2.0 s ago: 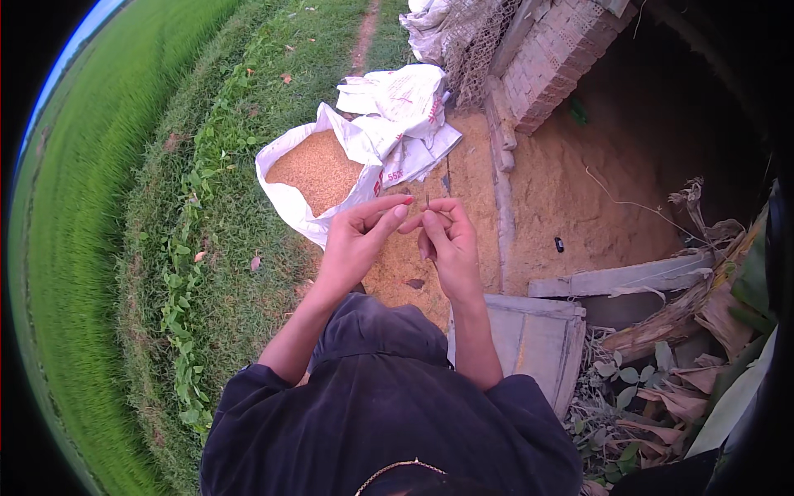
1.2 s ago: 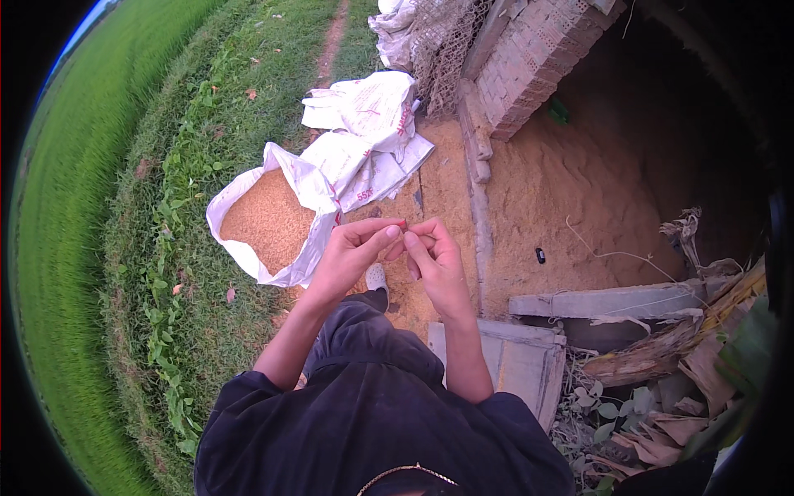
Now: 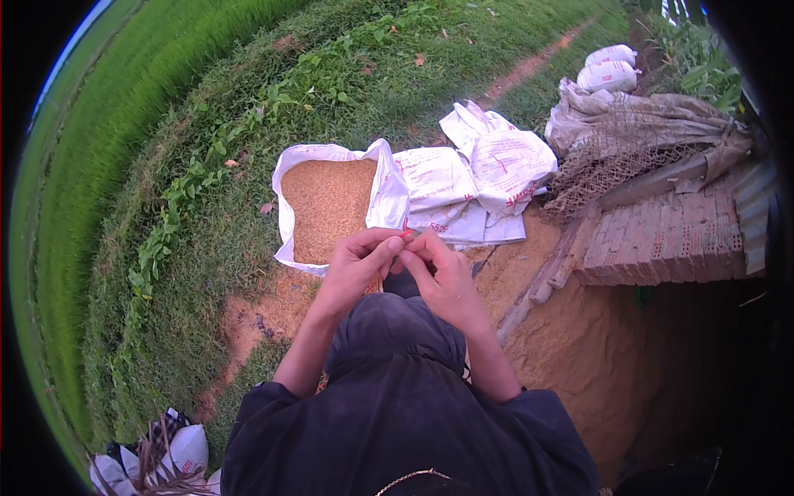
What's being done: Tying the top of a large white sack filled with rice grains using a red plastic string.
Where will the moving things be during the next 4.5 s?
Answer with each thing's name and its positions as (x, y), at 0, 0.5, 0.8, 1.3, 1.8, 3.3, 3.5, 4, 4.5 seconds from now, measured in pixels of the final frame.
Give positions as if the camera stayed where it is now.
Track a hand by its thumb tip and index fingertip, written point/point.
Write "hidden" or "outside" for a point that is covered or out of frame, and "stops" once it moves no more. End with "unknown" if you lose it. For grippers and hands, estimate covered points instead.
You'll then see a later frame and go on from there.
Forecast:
red plastic string: (407, 236) (372, 248) (387, 247) (429, 230) (443, 255) (393, 235) (411, 229) (661, 177) hidden
long metal sack needle: hidden hidden hidden hidden (449, 248) (424, 79) (412, 89) (391, 108) (378, 121)
left hand: (395, 238)/(408, 236) (300, 239)/(311, 236) (280, 285)/(275, 277) (432, 246)/(417, 228) (437, 260)/(437, 257) (358, 330)/(359, 324) (333, 344)/(314, 337) (341, 278)/(320, 258) (336, 222)/(295, 222)
right hand: (410, 251)/(412, 254) (444, 239)/(437, 234) (456, 214)/(445, 215) (448, 252)/(439, 257) (454, 245)/(448, 236) (439, 109)/(425, 109) (563, 64)/(558, 54) (639, 43)/(628, 37) (382, 145)/(412, 150)

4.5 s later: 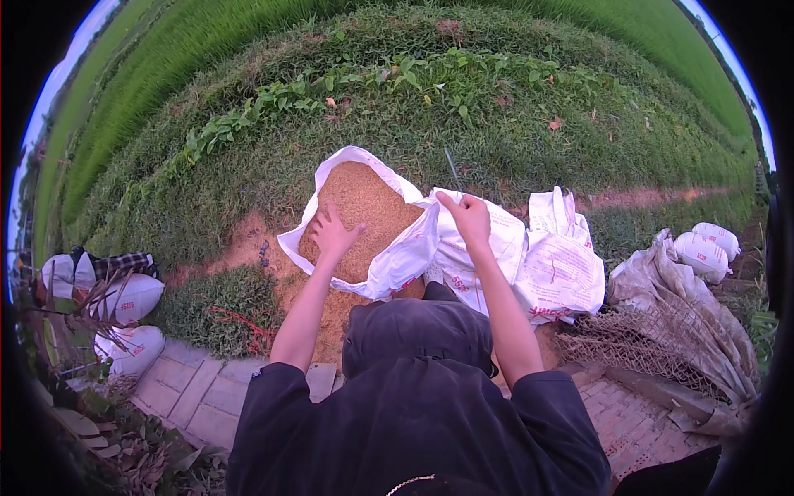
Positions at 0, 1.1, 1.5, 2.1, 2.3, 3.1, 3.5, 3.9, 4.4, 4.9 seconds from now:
open white sack of rice grains: (365, 224) (360, 237) (364, 235) (376, 234) (375, 232) (372, 228) (372, 228) (372, 242) (371, 273) (380, 283)
long metal sack needle: (453, 171) hidden hidden hidden hidden hidden hidden (479, 227) (482, 214) (481, 240)
left hand: (363, 228)/(330, 204) (352, 288)/(337, 270) (376, 237)/(361, 203) (368, 258)/(359, 248) (354, 256)/(350, 251) (341, 225)/(342, 216) (339, 185)/(318, 160) (341, 215)/(343, 208) (347, 258)/(352, 249) (349, 270)/(351, 262)
right hand: (440, 197)/(465, 219) (449, 223)/(461, 222) (452, 223)/(462, 220) (459, 230)/(468, 229) (460, 228)/(469, 228) (466, 223)/(471, 223) (475, 227)/(472, 249) (474, 237)/(469, 261) (478, 227)/(477, 247) (477, 255)/(480, 272)

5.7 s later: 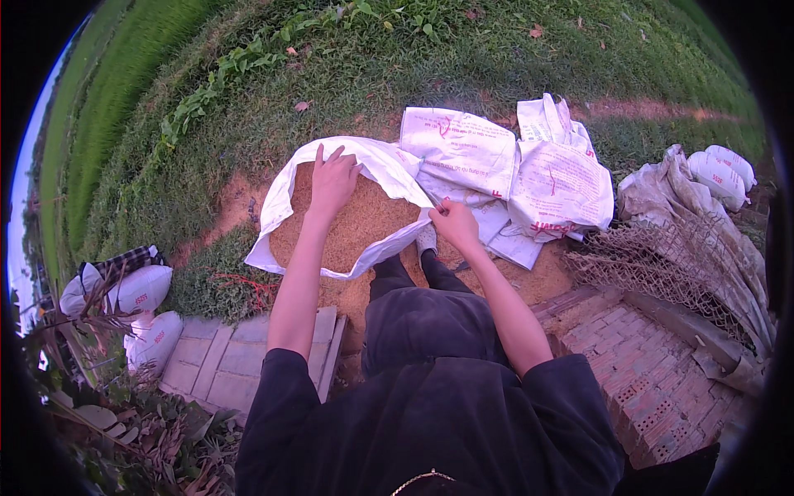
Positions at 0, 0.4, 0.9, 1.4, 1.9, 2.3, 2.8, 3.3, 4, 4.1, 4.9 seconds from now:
open white sack of rice grains: (341, 208) (345, 215) (340, 212) (349, 216) (348, 216) (357, 217) (356, 218) (352, 218) stops
long metal sack needle: (431, 202) (426, 198) (422, 183) (443, 199) (434, 207) (440, 205) (448, 201) (436, 199) (418, 195) (418, 197) hidden
left hand: (359, 165)/(354, 162) (356, 182)/(351, 169) (368, 183)/(371, 176) (407, 210)/(397, 195) (419, 224)/(415, 200) (433, 219)/(426, 206) (390, 208)/(397, 199) (398, 198)/(401, 190) (402, 206)/(403, 183) (405, 208)/(403, 184) (426, 197)/(396, 172)
right hand: (433, 213)/(440, 215) (425, 213)/(433, 211) (414, 189)/(427, 194) (439, 205)/(446, 212) (425, 209)/(434, 215) (439, 213)/(447, 218) (443, 206)/(450, 212) (428, 201)/(427, 204) (415, 201)/(414, 202) (417, 199)/(414, 201) (439, 201)/(436, 207)

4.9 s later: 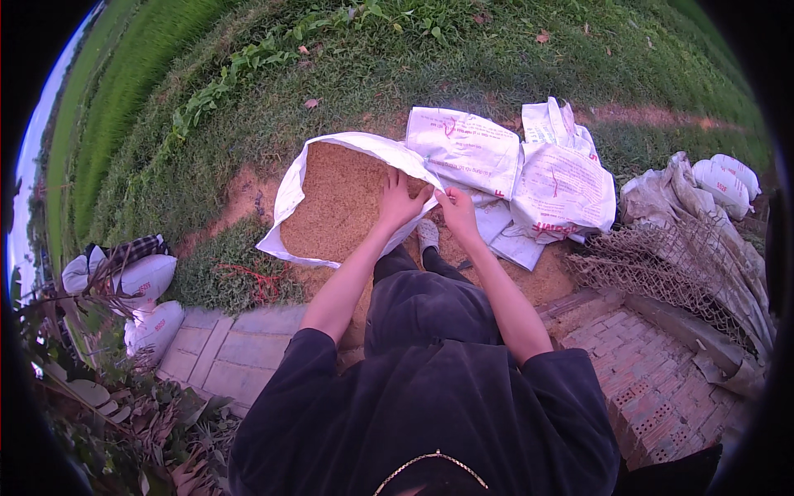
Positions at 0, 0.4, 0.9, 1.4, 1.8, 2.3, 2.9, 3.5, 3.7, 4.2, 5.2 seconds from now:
long metal sack needle: hidden hidden hidden hidden hidden (429, 185) (428, 213) (421, 217) (421, 217) hidden hidden
left hand: (426, 188)/(398, 164) (340, 230)/(338, 209) (403, 198)/(386, 188) (357, 172)/(360, 162) (400, 183)/(397, 157) (412, 208)/(412, 176) (397, 185)/(393, 181) (400, 181)/(393, 181) (402, 184)/(395, 183) (405, 206)/(405, 199) (408, 204)/(408, 201)
right hand: (438, 192)/(435, 198) (440, 196)/(440, 204) (438, 193)/(437, 199) (439, 195)/(439, 203) (435, 191)/(436, 197) (425, 187)/(429, 193) (441, 221)/(438, 226) (432, 227)/(430, 228) (426, 223)/(424, 227) (418, 217)/(414, 218) (422, 211)/(421, 219)

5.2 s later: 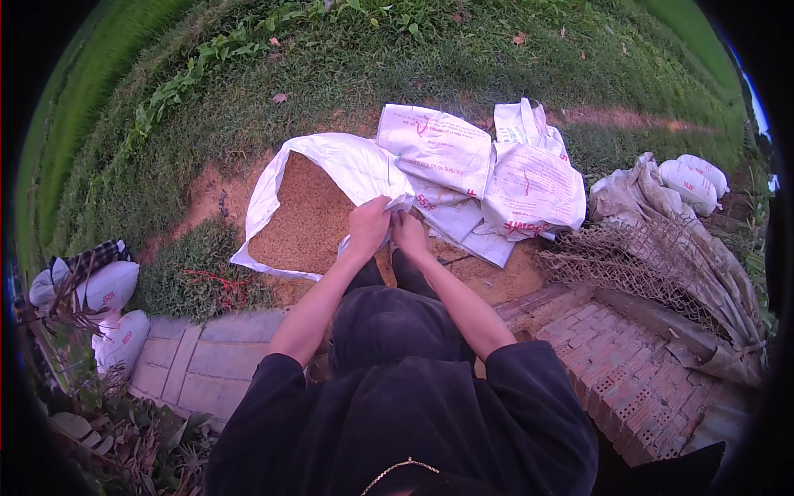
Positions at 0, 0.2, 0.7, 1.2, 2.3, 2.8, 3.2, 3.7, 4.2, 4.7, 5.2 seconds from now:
open white sack of rice grains: (323, 208) (322, 205) (329, 216) (326, 208) (335, 221) (328, 216) (312, 197) stops
red plastic string: hidden hidden hidden (378, 68) (377, 122) (358, 103) (348, 117) (361, 108) (316, 122) (349, 135) (346, 132)
long metal sack needle: hidden (388, 172) (393, 170) hidden hidden hidden (377, 150) (366, 153) (364, 169) (376, 180) (369, 168)
left hand: (389, 206)/(388, 203) (386, 202)/(386, 199) (404, 219)/(403, 217) (399, 212)/(398, 203) (416, 228)/(417, 219) (406, 217)/(403, 210) (390, 163)/(374, 170) (366, 162)/(359, 164) (338, 160)/(343, 161) (355, 184)/(359, 187) (353, 188)/(351, 187)
right hand: (401, 213)/(399, 221) (414, 195)/(422, 198) (390, 159)/(399, 162) outside (353, 149)/(355, 150) (357, 142)/(352, 125) (419, 218)/(421, 215) (392, 233)/(392, 225) (374, 217)/(377, 210) (374, 196)/(377, 202) (369, 203)/(369, 195)

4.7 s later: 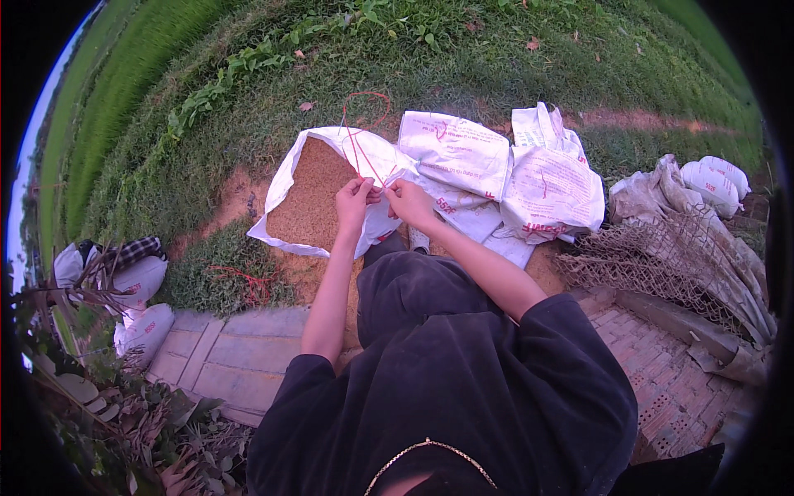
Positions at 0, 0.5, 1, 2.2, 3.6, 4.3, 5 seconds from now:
red plastic string: (363, 134) (361, 132) (371, 135) (347, 137) (366, 120) (353, 121) (361, 133)
long metal sack needle: (388, 176) (384, 166) (389, 182) (381, 174) (388, 168) (395, 158) (395, 170)
left hand: (369, 179)/(373, 182) (368, 184)/(367, 184) (385, 193)/(379, 194) (347, 191)/(357, 195) (378, 172)/(376, 178) (383, 170)/(379, 173) (380, 184)/(377, 187)
right hand: (386, 190)/(389, 196) (381, 196)/(382, 188) (397, 195)/(396, 184) (380, 152)/(390, 153) (386, 157)/(392, 154) (392, 129)/(395, 120) (404, 169)/(409, 164)

